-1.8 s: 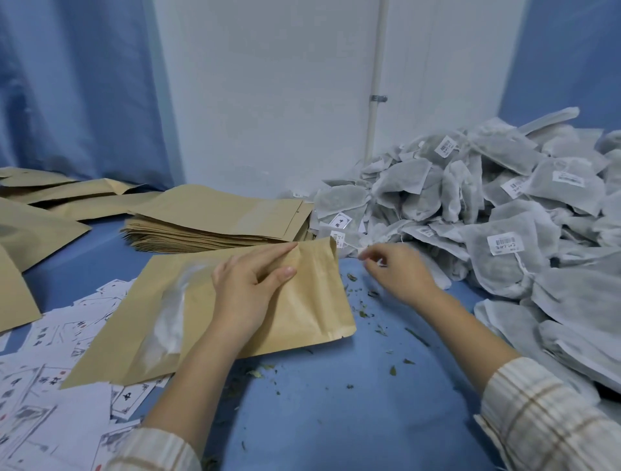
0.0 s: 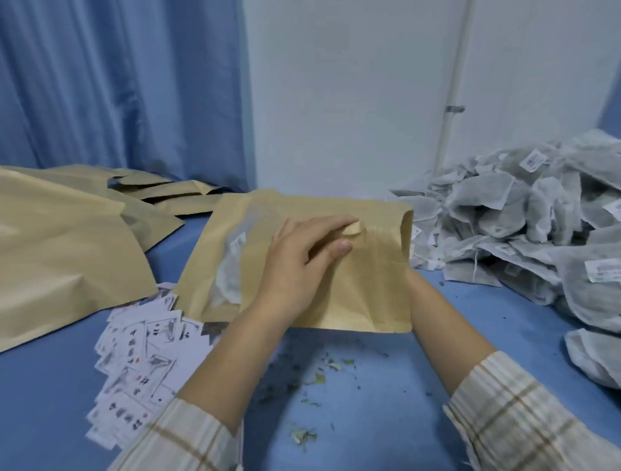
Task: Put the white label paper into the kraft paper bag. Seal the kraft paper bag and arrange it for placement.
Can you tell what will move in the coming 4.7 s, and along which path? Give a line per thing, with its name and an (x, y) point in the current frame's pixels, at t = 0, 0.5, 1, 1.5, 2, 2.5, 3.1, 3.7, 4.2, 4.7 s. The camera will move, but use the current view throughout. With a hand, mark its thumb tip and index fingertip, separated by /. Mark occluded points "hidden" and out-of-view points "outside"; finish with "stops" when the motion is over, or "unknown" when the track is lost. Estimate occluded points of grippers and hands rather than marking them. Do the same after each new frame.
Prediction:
kraft paper bag with window: (296, 262) (297, 235) (157, 294) (129, 300) (130, 301) (174, 299) (342, 228) (442, 207) (483, 190) (490, 245)
white printed label: hidden hidden hidden (276, 286) (300, 263) hidden hidden hidden hidden hidden
left hand: (351, 236)/(359, 210) (357, 206)/(369, 189) (218, 271)/(227, 256) (202, 273)/(210, 258) (204, 277)/(212, 260) (240, 272)/(248, 253) (323, 179)/(337, 159) (382, 60)/(415, 89) (404, 98)/(398, 92) (439, 102)/(429, 96)

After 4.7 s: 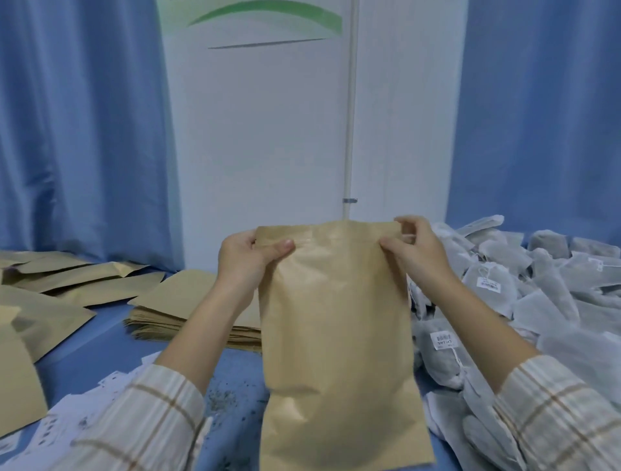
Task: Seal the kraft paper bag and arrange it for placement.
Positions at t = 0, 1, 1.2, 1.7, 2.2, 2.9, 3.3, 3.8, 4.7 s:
kraft paper bag with window: (340, 345) (332, 345) (334, 349) (335, 349) (339, 345) (343, 347) (344, 350) (336, 353) (301, 335)
left hand: (294, 242)/(287, 237) (311, 227)/(309, 246) (311, 232)/(304, 244) (309, 230)/(306, 243) (296, 237)/(289, 250) (317, 247)/(308, 250) (302, 243)/(293, 256) (282, 240)/(277, 247) (224, 282)/(229, 286)
right hand: (380, 235)/(382, 225) (316, 243)/(340, 248) (316, 247)/(342, 249) (314, 243)/(324, 249) (323, 255)/(346, 248) (328, 259)/(343, 256) (338, 263)/(374, 254) (353, 264)/(394, 253) (343, 308)/(344, 301)

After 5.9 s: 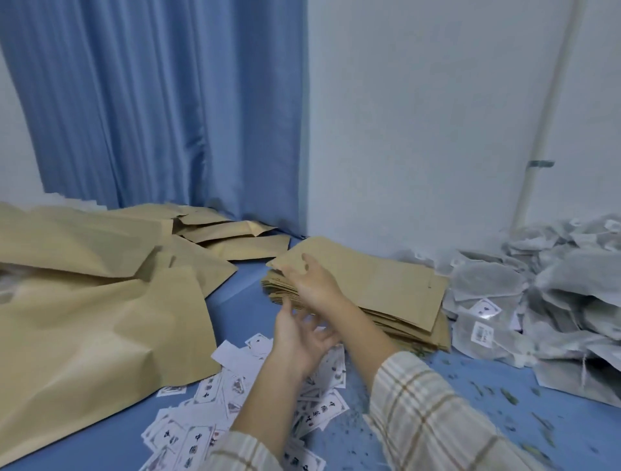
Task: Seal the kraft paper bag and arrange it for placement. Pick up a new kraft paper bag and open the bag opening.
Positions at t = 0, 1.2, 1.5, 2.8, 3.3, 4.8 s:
kraft paper bag with window: (364, 279) outside outside outside outside outside
left hand: (289, 295)/(323, 301) (432, 340)/(487, 290) outside/(469, 379) (493, 452)/(482, 468) outside outside/(580, 423)
right hand: (284, 264)/(301, 256) outside/(562, 294) (516, 417)/(514, 418) (537, 469)/outside (537, 460)/(536, 460) outside

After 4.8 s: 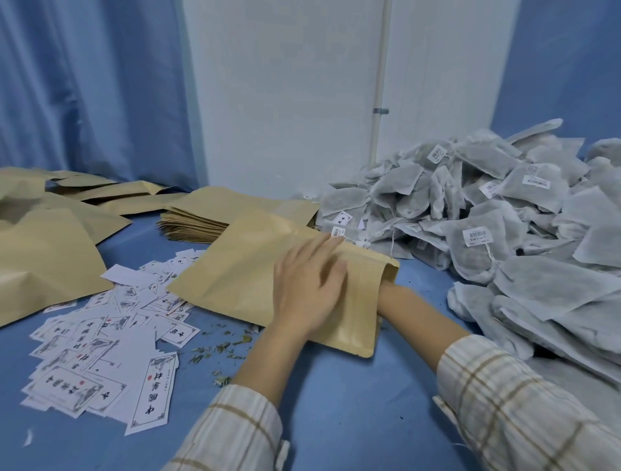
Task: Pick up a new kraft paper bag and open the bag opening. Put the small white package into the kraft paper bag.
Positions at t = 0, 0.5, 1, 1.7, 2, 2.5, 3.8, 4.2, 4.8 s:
kraft paper bag with window: (281, 282) (311, 287) (280, 291) (318, 293) (317, 292) (305, 290) (324, 289) (333, 294) (316, 297)
small white sachet: hidden hidden hidden hidden (492, 329) (443, 246) hidden hidden hidden
small white sachet: (551, 286) (551, 286) (551, 286) (551, 286) (551, 286) (551, 286) (551, 286) (551, 286) (470, 244)
left hand: (347, 256)/(346, 233) (374, 263)/(375, 256) (339, 247)/(339, 241) (387, 259)/(385, 254) (386, 255)/(383, 250) (368, 247)/(367, 242) (391, 250)/(389, 245) (399, 253)/(397, 246) (381, 245)/(378, 238)

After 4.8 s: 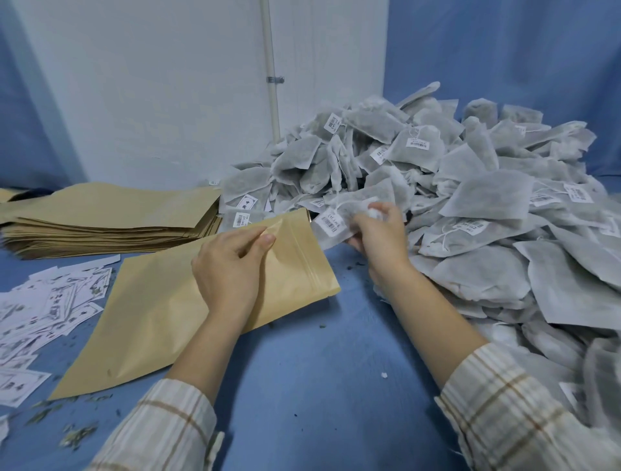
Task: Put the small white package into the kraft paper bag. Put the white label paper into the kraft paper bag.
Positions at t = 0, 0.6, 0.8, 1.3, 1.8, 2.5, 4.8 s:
kraft paper bag with window: (199, 301) (208, 294) (206, 298) (193, 296) (208, 297) (197, 303) outside
small white sachet: (369, 208) (368, 208) (363, 229) (340, 247) hidden hidden hidden
small white sachet: (391, 182) (391, 182) (391, 182) (391, 182) (391, 182) (354, 214) hidden
left hand: (267, 229)/(265, 222) (278, 228)/(277, 223) (273, 228)/(272, 223) (261, 224)/(259, 217) (280, 230)/(279, 224) (268, 231)/(266, 226) outside
right hand: (350, 216)/(362, 200) (359, 222)/(369, 205) (356, 241)/(383, 209) (335, 233)/(334, 215) (322, 231)/(311, 238) (366, 210)/(375, 205) (14, 312)/(8, 300)

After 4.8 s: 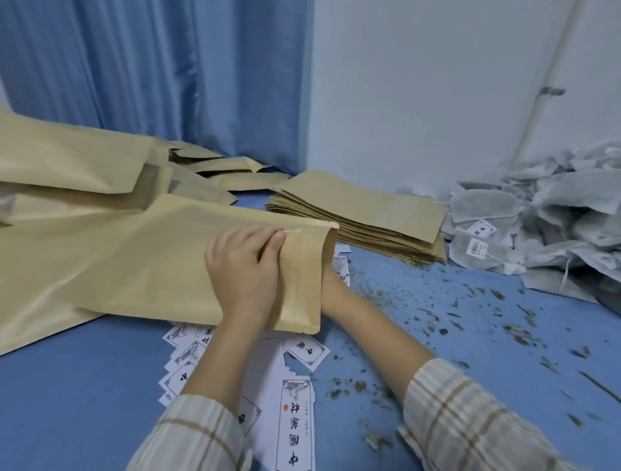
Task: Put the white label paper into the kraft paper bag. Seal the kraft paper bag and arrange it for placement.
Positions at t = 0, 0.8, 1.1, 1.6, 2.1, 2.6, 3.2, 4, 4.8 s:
kraft paper bag with window: (204, 267) (225, 272) (228, 270) (229, 271) (230, 269) (316, 281) (530, 149) outside (608, 237)
white printed label: hidden (339, 281) (338, 280) (338, 284) (361, 255) hidden hidden hidden hidden
left hand: (278, 232)/(281, 234) (277, 240)/(278, 238) (278, 241)/(279, 239) (278, 241)/(280, 239) (279, 238)/(280, 235) (362, 240)/(364, 226) (473, 99)/(482, 88) outside (540, 56)/(548, 81)
right hand: (294, 275)/(287, 262) (325, 303)/(332, 269) (333, 280)/(336, 254) (342, 269)/(350, 273) (381, 251)/(375, 252) (375, 249)/(360, 253) outside outside (597, 51)/(613, 62)

